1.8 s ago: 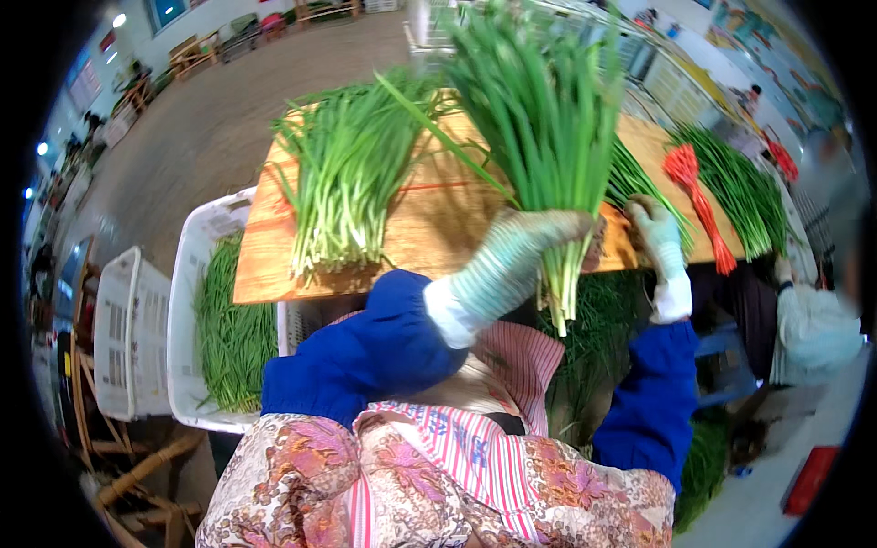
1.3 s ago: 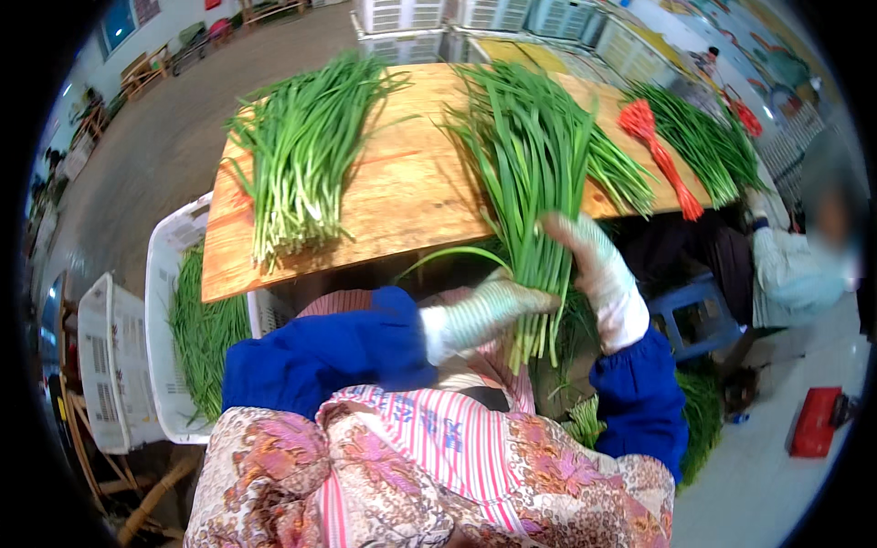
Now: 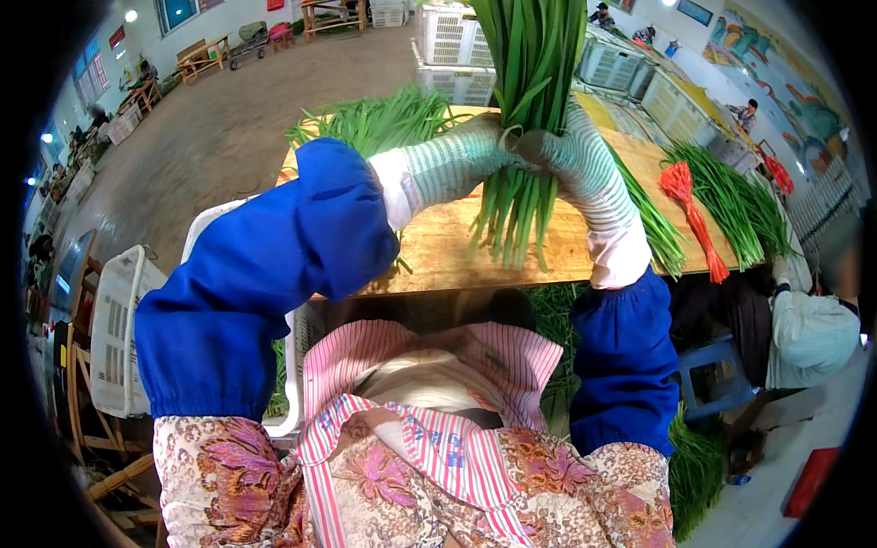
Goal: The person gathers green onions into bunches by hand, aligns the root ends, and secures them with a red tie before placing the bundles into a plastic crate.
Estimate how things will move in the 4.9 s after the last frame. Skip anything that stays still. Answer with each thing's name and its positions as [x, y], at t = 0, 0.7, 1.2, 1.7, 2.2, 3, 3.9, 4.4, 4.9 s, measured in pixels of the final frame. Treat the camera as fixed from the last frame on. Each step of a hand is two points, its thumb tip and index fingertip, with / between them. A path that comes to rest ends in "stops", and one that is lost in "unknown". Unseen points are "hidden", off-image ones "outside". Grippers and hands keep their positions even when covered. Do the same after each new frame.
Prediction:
bunch of green onions: [528, 110] [713, 176] [735, 241] [736, 266] [420, 144] [362, 172] [361, 171] [363, 174] hidden
left hand: [550, 171]/[546, 148] [619, 265]/[615, 255] [654, 260]/[651, 232] [554, 383]/[578, 372] [261, 135]/[255, 102] [390, 218]/[411, 195] [381, 206]/[400, 188] [383, 208]/[400, 191] [371, 185]/[388, 161]
right hand: [514, 127]/[510, 96] [697, 159]/[691, 163] [738, 213]/[730, 216] [756, 240]/[750, 228] [412, 72]/[409, 84] [446, 89]/[444, 97] [467, 141]/[453, 132] [429, 221]/[418, 198] [590, 213]/[591, 201]

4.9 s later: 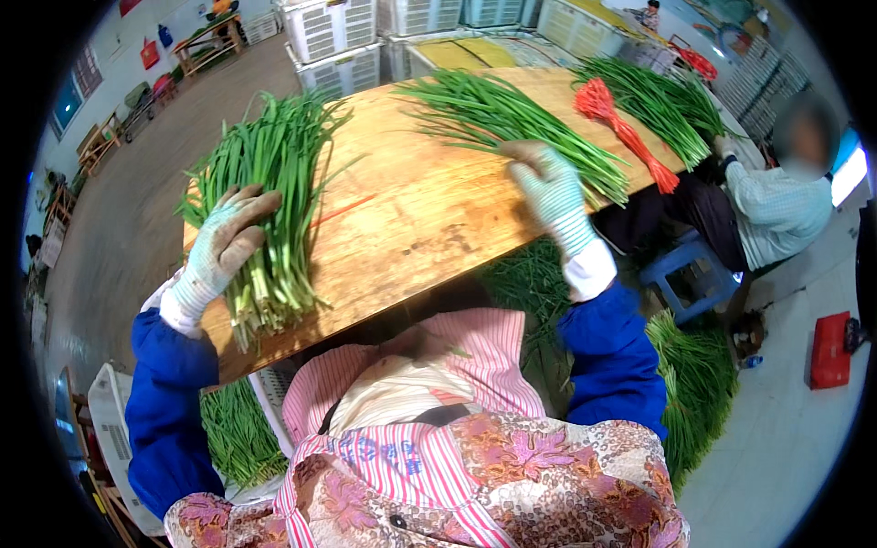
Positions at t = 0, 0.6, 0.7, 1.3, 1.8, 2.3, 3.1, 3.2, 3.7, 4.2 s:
bunch of green onions: [514, 121] [514, 121] [514, 121] [488, 154] [477, 151] [475, 152] [479, 153] [477, 151] [474, 161] [478, 167]
left hand: [265, 233]/[277, 196] [460, 282]/[471, 260] [505, 243]/[512, 226] [545, 233]/[546, 217] [532, 212]/[537, 198] [529, 213]/[541, 189] [539, 210]/[549, 193] [544, 204]/[556, 185] [535, 210]/[542, 195] [519, 206]/[532, 191]
right hand: [514, 171]/[512, 157] [597, 182]/[599, 174] [594, 188]/[598, 177] [564, 202]/[566, 195] [563, 202]/[560, 190] [547, 204]/[546, 195] [581, 203]/[586, 199] [561, 219]/[565, 215] [587, 187]/[596, 184] [589, 197]/[583, 192]

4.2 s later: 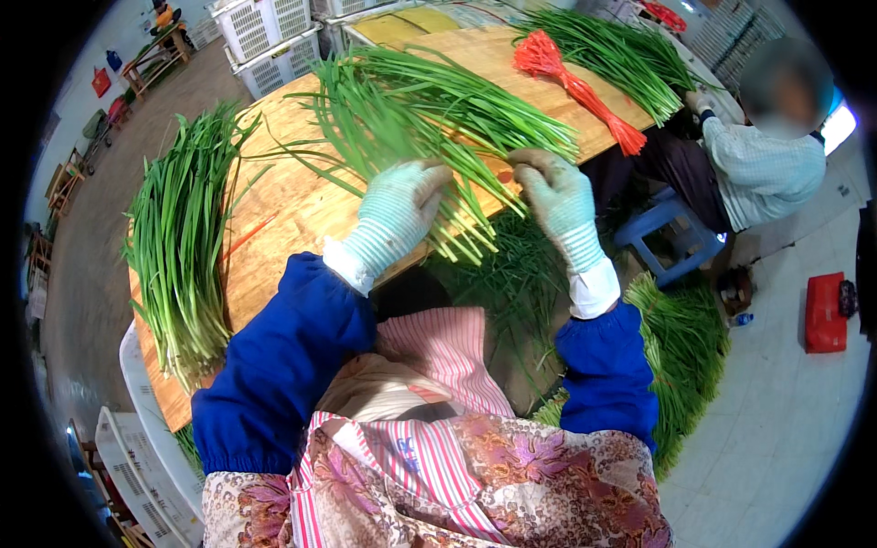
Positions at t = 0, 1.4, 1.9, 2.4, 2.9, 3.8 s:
bunch of green onions: [391, 153] [385, 158] [383, 159] [379, 153] [377, 154] [365, 154]
left hand: [436, 194]/[449, 173] [438, 195]/[449, 174] [444, 205]/[452, 182] [455, 211]/[459, 193] [434, 184]/[439, 151] [440, 193]/[446, 173]
right hand: [518, 171]/[512, 165] [508, 257]/[505, 246] [480, 205]/[481, 195] [509, 274]/[501, 263] [464, 216]/[456, 202] [515, 157]/[509, 153]

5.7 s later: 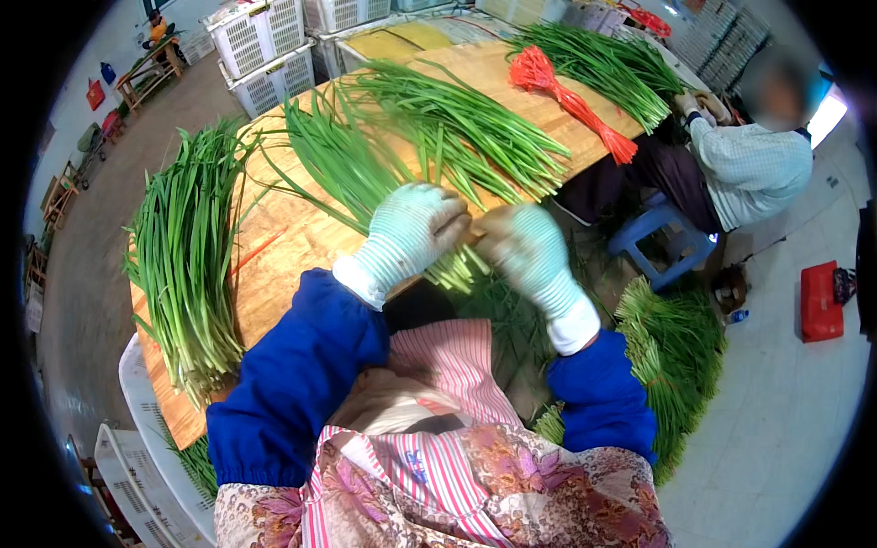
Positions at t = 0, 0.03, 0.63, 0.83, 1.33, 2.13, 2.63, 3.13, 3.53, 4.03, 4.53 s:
bunch of green onions: [367, 178] [368, 179] [379, 178] [378, 180] [383, 180] [381, 181] [374, 177] [368, 179] [376, 175] [348, 187] [375, 172]
left hand: [460, 223]/[461, 209] [460, 222]/[458, 211] [450, 213]/[459, 192] [448, 217]/[457, 197] [449, 218]/[453, 203] [454, 218]/[467, 197] [464, 223]/[463, 208] [457, 199]/[462, 178] [458, 207]/[443, 206] [463, 199]/[459, 187] [469, 214]/[477, 188]
right hand: [485, 235]/[491, 225] [503, 220]/[506, 210] [495, 211]/[501, 205] [535, 177]/[539, 170] [511, 182]/[516, 181] [531, 256]/[527, 250] [518, 226]/[512, 225] [486, 200]/[494, 194] [529, 174]/[533, 167] [478, 192]/[473, 195] [558, 252]/[552, 243]

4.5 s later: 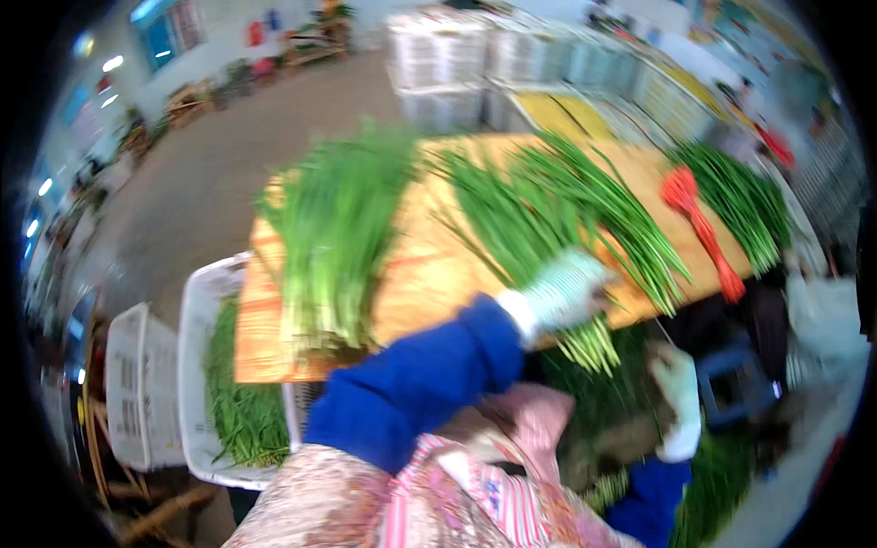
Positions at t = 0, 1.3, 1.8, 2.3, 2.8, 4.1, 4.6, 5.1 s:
left hand: [593, 300]/[605, 280] [580, 300]/[576, 291] [640, 301]/[646, 285] [735, 118]/[753, 91] [579, 300]/[586, 280] [577, 302]/[577, 292] stops
right hand: [647, 355]/[644, 346] [692, 252]/[684, 250] [711, 311]/[704, 313] [677, 326]/[681, 314] [643, 273]/[638, 275] [626, 353]/[622, 343] [682, 338]/[676, 338] [627, 311]/[633, 304]

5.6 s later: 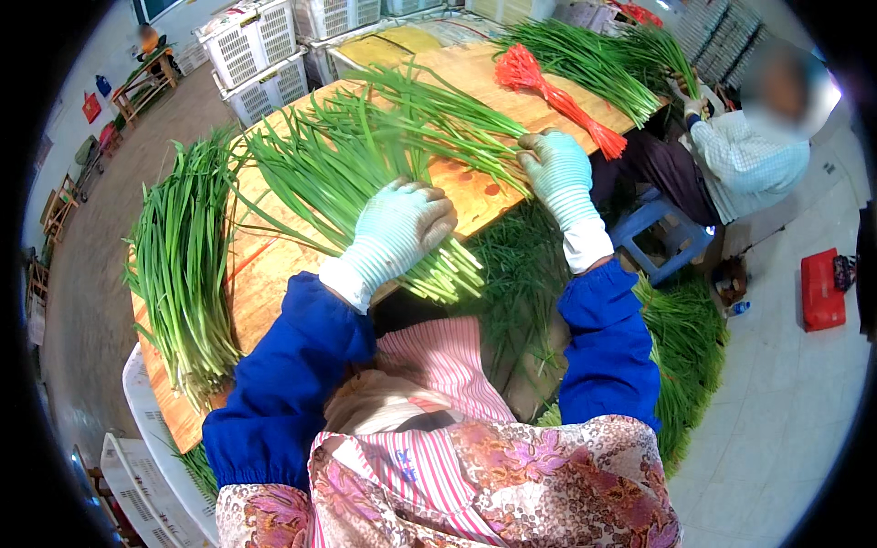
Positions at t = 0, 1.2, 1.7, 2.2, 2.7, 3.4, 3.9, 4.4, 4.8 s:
left hand: [447, 227]/[446, 215] [453, 233]/[450, 219] [441, 221]/[443, 202] [445, 223]/[442, 207] [441, 208]/[449, 183] [436, 218]/[440, 201] [447, 225]/[447, 209] [444, 219]/[442, 197] [443, 221]/[442, 207]
right hand: [518, 160]/[522, 150] [525, 153]/[529, 152] [495, 205]/[493, 197] [502, 182]/[510, 177] [495, 201]/[496, 189] [461, 217]/[467, 219] [556, 254]/[550, 257] [460, 211]/[464, 199] [546, 259]/[542, 248]

